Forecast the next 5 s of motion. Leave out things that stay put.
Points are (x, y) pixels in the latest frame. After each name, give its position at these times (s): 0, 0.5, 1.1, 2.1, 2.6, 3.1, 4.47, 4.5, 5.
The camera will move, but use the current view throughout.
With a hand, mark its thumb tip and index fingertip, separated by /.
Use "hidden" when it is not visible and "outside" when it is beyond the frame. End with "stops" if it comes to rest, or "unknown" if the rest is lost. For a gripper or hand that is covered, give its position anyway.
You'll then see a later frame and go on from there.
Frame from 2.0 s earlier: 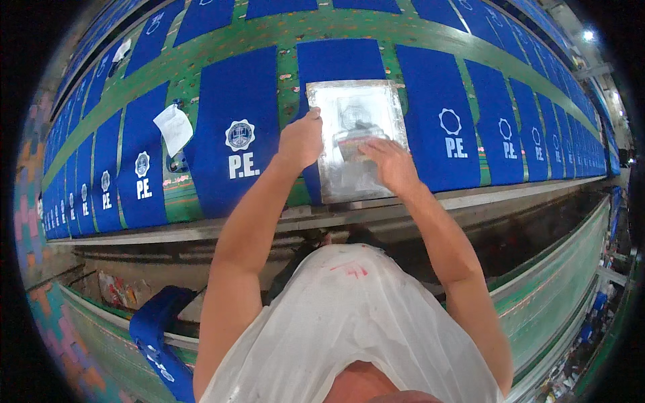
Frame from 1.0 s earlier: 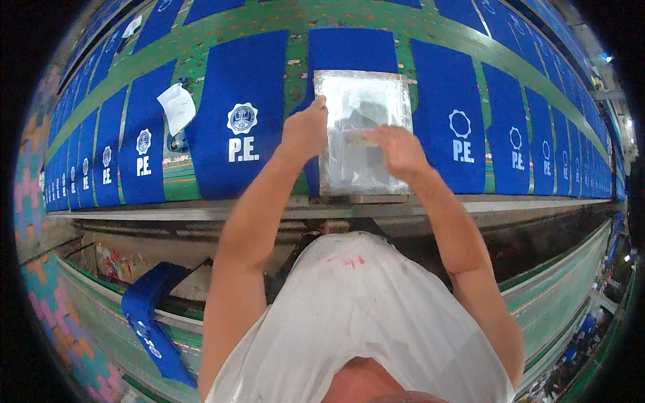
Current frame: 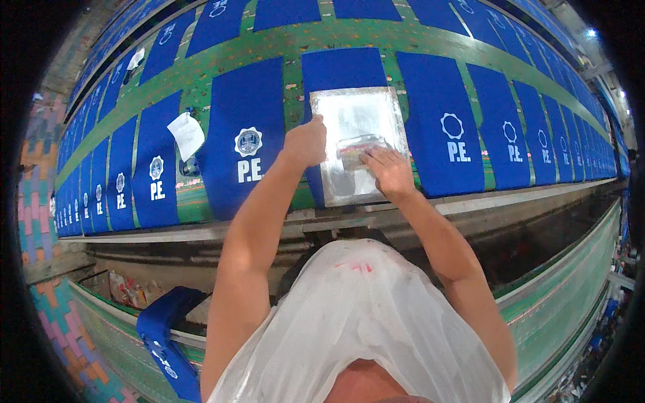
small ink-stained squeegee: (361, 157) (356, 100) (368, 193) (370, 169) (364, 157) (362, 121) (364, 195) (365, 196) (372, 197)
left hand: (317, 148)/(317, 134) (317, 146)/(320, 136) (318, 145)/(320, 135) (317, 146)/(320, 136) (315, 147)/(319, 137) (315, 145)/(319, 135) (325, 156)/(318, 143) (328, 157)/(320, 143) (329, 162)/(331, 150)
right hand: (377, 168)/(366, 156) (373, 105)/(357, 97) (384, 198)/(371, 191) (392, 169)/(374, 163) (380, 162)/(367, 156) (378, 123)/(365, 118) (383, 204)/(369, 190) (383, 207)/(370, 193) (403, 187)/(410, 166)

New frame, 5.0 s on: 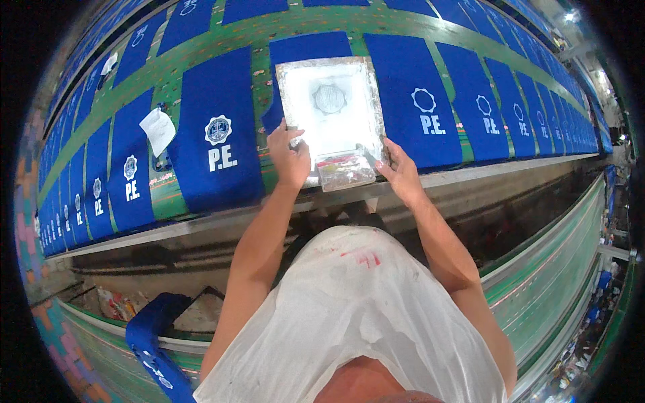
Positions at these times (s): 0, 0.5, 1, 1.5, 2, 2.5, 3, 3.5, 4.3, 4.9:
rectangular screen printing frame: (332, 120) (363, 108) (424, 114) stops
small ink-stained squeegee: (346, 174) (377, 166) (439, 158) (438, 159) (440, 156) (440, 156) (438, 152) (440, 154) (425, 106) (421, 88)
left hand: (299, 143)/(300, 130) (327, 133)/(327, 124) (400, 132)/(401, 125) (396, 132)/(394, 129) (399, 130)/(397, 129) (398, 131)/(395, 129) (396, 131)/(393, 132) (401, 130)/(393, 108) (405, 125)/(400, 123) (400, 126)/(395, 121)
right hand: (377, 163)/(383, 142) (409, 161)/(410, 140) (463, 154)/(461, 139) (464, 155)/(461, 139) (467, 154)/(462, 140) (460, 157)/(462, 140) (453, 158)/(442, 147) (457, 160)/(444, 148) (441, 115)/(427, 104) (433, 91)/(417, 84)

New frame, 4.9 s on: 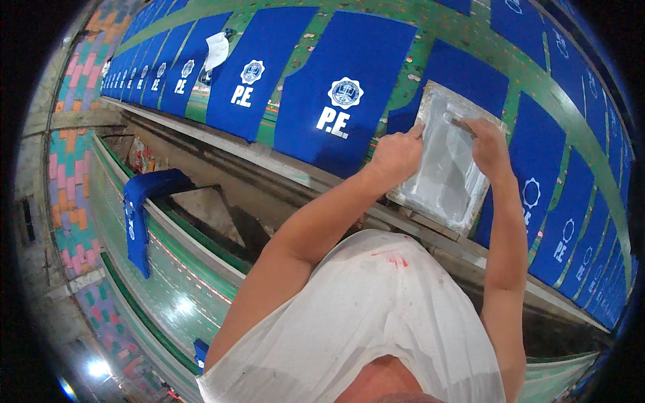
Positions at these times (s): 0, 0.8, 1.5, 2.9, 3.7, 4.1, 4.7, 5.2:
small ink-stained squeegee: (468, 126) (439, 200) (466, 124) (456, 141) (469, 111) (438, 197) (453, 134) (450, 150)
left hand: (412, 150)/(413, 142) (409, 146)/(415, 132) (407, 147)/(415, 133) (404, 144)/(412, 135) (401, 138)/(416, 124) stops
right hand: (477, 137)/(462, 119) (455, 219)/(448, 202) (477, 139)/(467, 120) (469, 154)/(456, 139) (483, 124)/(470, 106) (449, 209)/(436, 193) (470, 149)/(457, 135) (468, 164)/(456, 150)

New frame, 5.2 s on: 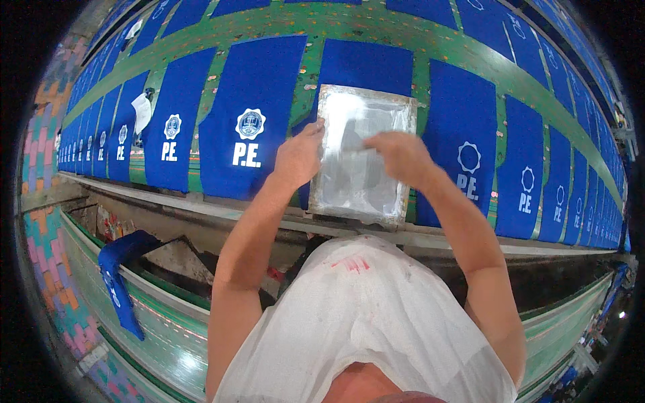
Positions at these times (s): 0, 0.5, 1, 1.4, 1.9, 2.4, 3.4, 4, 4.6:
rectangular screen printing frame: (364, 153) (364, 152) (365, 152) (362, 155) (367, 150) (447, 164) (312, 169) (465, 172) (462, 174)
small ink-stained squeegee: (363, 146) (365, 133) (358, 202) (359, 209) (360, 218) (441, 224) (333, 234) (463, 224) (457, 223)
left hand: (312, 149)/(322, 133) (312, 148)/(322, 133) (327, 164)/(323, 138) (326, 165)/(330, 153) (323, 171)/(328, 168) (410, 181)/(417, 172) (284, 229)/(274, 229) (437, 185)/(438, 183) (433, 184)/(433, 185)
right hand: (384, 153)/(368, 144) (385, 139)/(369, 128) (372, 216)/(358, 202) (387, 211)/(398, 190) (403, 203)/(408, 183) (478, 214)/(480, 195) (433, 213)/(444, 177) (495, 221)/(494, 207) (488, 224)/(490, 207)

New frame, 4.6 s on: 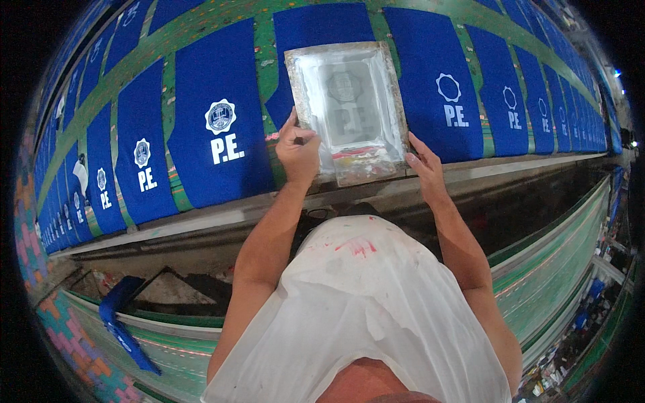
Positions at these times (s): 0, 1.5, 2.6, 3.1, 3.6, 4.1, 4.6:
small ink-stained squeegee: (361, 166) (357, 159) (352, 128) (338, 68) (345, 98) (358, 149) (353, 133)
left hand: (316, 134)/(313, 135) (310, 135)/(305, 135) (300, 125)/(302, 106) (297, 126)/(301, 111) (299, 126)/(302, 109) (299, 118)/(301, 106) (298, 123)/(301, 106)
right hand: (407, 155)/(408, 135) (369, 173)/(355, 160) (371, 139)/(353, 126) (357, 77)/(338, 66) (367, 104)/(345, 96) (380, 157)/(364, 144) (371, 145)/(356, 132)

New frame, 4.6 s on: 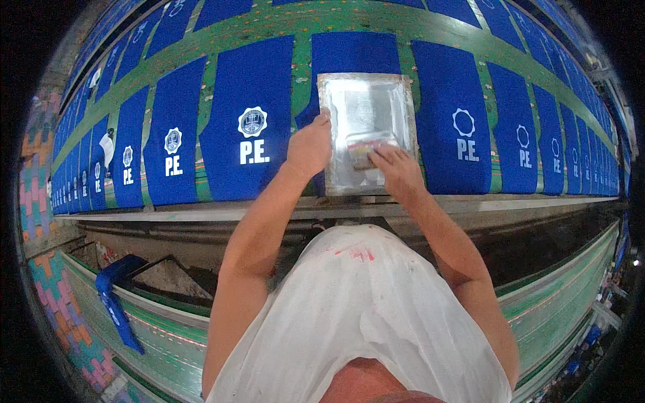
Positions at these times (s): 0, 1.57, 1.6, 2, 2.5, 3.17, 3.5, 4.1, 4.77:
small ink-stained squeegee: (370, 155) (364, 95) (365, 101) (372, 183) (361, 105) (362, 109) (364, 82) (368, 161) (374, 182)
left hand: (322, 139)/(327, 124) (322, 143)/(326, 132) (323, 143)/(326, 133) (321, 141)/(325, 128) (321, 140)/(324, 127) (318, 141)/(324, 128) (323, 139)/(327, 129) (328, 138)/(326, 120) (330, 149)/(332, 137)
right hand: (385, 168)/(373, 155) (384, 102)/(367, 94) (384, 107)/(367, 99) (392, 186)/(375, 176) (381, 114)/(362, 104) (385, 116)/(369, 106) (383, 89)/(371, 81) (390, 169)/(375, 158) (400, 181)/(407, 158)

